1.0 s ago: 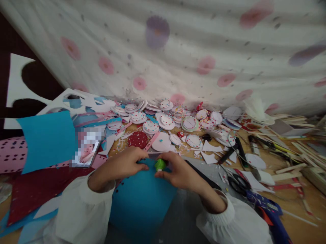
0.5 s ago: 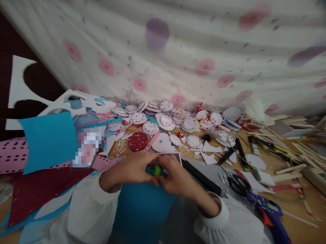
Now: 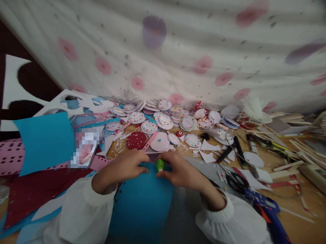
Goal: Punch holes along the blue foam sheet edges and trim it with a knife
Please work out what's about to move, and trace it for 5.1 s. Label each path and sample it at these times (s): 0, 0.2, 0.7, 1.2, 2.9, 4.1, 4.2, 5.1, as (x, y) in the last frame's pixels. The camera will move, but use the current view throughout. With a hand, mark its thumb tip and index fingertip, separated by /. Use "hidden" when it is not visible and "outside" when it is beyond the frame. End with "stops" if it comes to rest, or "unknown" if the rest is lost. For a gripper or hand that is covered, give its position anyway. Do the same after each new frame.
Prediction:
small green hole punch: (160, 165) (158, 166) (158, 166) (155, 168) (155, 168) (158, 168) (157, 168) (159, 166)
left hand: (147, 169)/(146, 171) (147, 170)/(145, 172) (153, 181)/(158, 157) (152, 179)/(155, 166) unknown
right hand: (158, 175)/(158, 167) (157, 175)/(158, 169) (158, 173)/(153, 164) (156, 176)/(149, 166) (155, 174)/(152, 168) (157, 174)/(154, 165) (157, 175)/(154, 166) (157, 177)/(156, 168)

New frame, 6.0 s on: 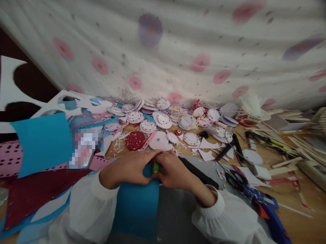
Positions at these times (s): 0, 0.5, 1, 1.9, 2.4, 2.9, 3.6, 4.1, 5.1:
blue foam sheet with punched edges: (136, 201) (135, 200) (134, 201) (130, 228) outside (163, 243) (165, 229) (143, 224) outside
small green hole punch: (156, 167) (157, 166) (155, 168) (173, 160) (184, 186) (195, 203) (171, 188) (185, 197) (165, 191)
shallow pink box of confetti: hidden hidden hidden (157, 174) (160, 176) (166, 188) (163, 185) stops
left hand: (151, 177)/(164, 153) (146, 163)/(161, 151) (154, 176)/(164, 155) (140, 188)/(138, 190) (135, 210)/(137, 200) unknown
right hand: (156, 174)/(154, 168) (156, 174)/(154, 166) (154, 174)/(151, 165) (168, 166)/(167, 159) (180, 196)/(179, 179) (195, 220)/(187, 202) (165, 208)/(161, 184) (184, 214)/(177, 193) (168, 219)/(163, 180)

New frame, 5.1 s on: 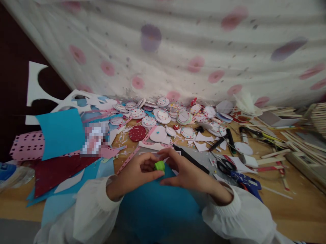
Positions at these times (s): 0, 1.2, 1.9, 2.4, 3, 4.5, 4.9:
blue foam sheet with punched edges: (160, 203) (177, 190) (177, 188) (177, 189) (174, 182) (179, 176) (180, 178)
small green hole punch: (160, 166) (155, 160) (156, 164) (154, 165) (149, 157) (148, 159) (148, 160)
left hand: (164, 173)/(160, 164) (159, 157)/(156, 164) (161, 170)/(158, 169) (159, 173)/(159, 168) (155, 163)/(154, 161) (152, 160)/(151, 161) (151, 165)/(151, 162)
right hand: (161, 185)/(159, 159) (168, 167)/(170, 173) (168, 166)/(172, 172) (167, 166)/(170, 172) (182, 151)/(177, 146) (186, 160)/(184, 164) (186, 161)/(184, 163)

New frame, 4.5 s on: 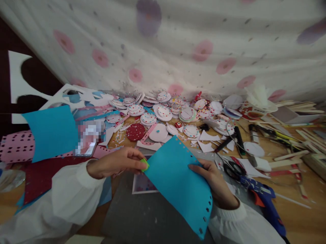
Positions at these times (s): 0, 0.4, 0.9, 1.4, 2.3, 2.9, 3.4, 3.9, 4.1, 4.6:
blue foam sheet with punched edges: (181, 183) (182, 186) (185, 187) (185, 184) (186, 200) (174, 207) (171, 210) (171, 208) (171, 209) (165, 199)
small green hole punch: (145, 165) (145, 166) (145, 167) (148, 165) (154, 168) (147, 160) (156, 161) (164, 159) (165, 159) (166, 154)
left hand: (149, 167)/(148, 166) (148, 173)/(149, 168) (150, 176)/(150, 167) (154, 171)/(153, 163) (155, 174)/(159, 168) (152, 167)/(154, 160) (162, 170)/(162, 154) (153, 165)/(155, 166) (155, 167)/(154, 166) (152, 164)/(150, 161)
right hand: (189, 166)/(187, 169) (189, 166)/(187, 168) (191, 166)/(189, 167) (192, 163)/(189, 162) (157, 178)/(158, 166) (166, 179)/(163, 173) (158, 172)/(154, 162) (165, 165)/(165, 154) (164, 165)/(165, 155) (162, 165)/(167, 149)

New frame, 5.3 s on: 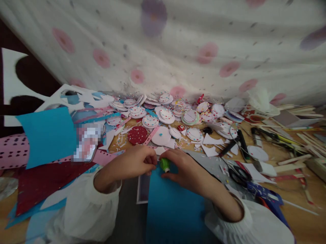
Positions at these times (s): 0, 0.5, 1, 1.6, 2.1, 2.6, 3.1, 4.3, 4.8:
blue foam sheet with punched edges: (174, 207) (172, 207) (172, 210) (168, 220) (165, 219) (162, 217) (160, 217) stops
small green hole punch: (165, 165) (163, 170) (165, 174) (163, 176) (165, 175) (167, 177) stops
left hand: (152, 167)/(155, 169) (154, 168)/(155, 170) (154, 171)/(156, 175) (170, 191)/(170, 160) (153, 182)/(156, 172) (150, 181)/(152, 173) (169, 189)/(171, 161) (167, 199)/(171, 163) (171, 191)/(175, 163)
right hand: (164, 177)/(160, 164) (164, 182)/(157, 166) (167, 183)/(163, 176) (168, 183)/(153, 173) (163, 186)/(164, 175) (166, 186)/(165, 177) (172, 183)/(160, 174) (170, 184)/(165, 177) (172, 183)/(164, 175)

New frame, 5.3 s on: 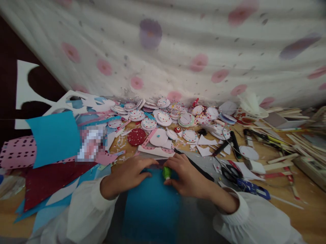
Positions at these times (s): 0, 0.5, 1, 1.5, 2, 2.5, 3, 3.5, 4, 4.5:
blue foam sheet with punched edges: (152, 207) (151, 209) (155, 210) (149, 209) (149, 209) (146, 207) (148, 209) (146, 206) (146, 211) (153, 202)
small green hole punch: (167, 174) (164, 175) (164, 176) (165, 175) (165, 173) (167, 173) (166, 174) (167, 173) (175, 167) (186, 170)
left hand: (150, 172)/(159, 165) (162, 188)/(166, 158) (160, 181)/(168, 162) (153, 173)/(163, 167) (163, 183)/(169, 157) (153, 171)/(167, 162) (164, 183)/(169, 157) (153, 176)/(162, 163) (144, 177)/(144, 180) (132, 173)/(134, 166)
right hand: (165, 182)/(164, 173) (166, 182)/(161, 173) (166, 184)/(161, 174) (167, 184)/(164, 176) (168, 180)/(163, 173) (169, 181)/(162, 171) (170, 181)/(165, 172) (167, 182)/(164, 171) (171, 172)/(172, 165) (183, 176)/(182, 167)

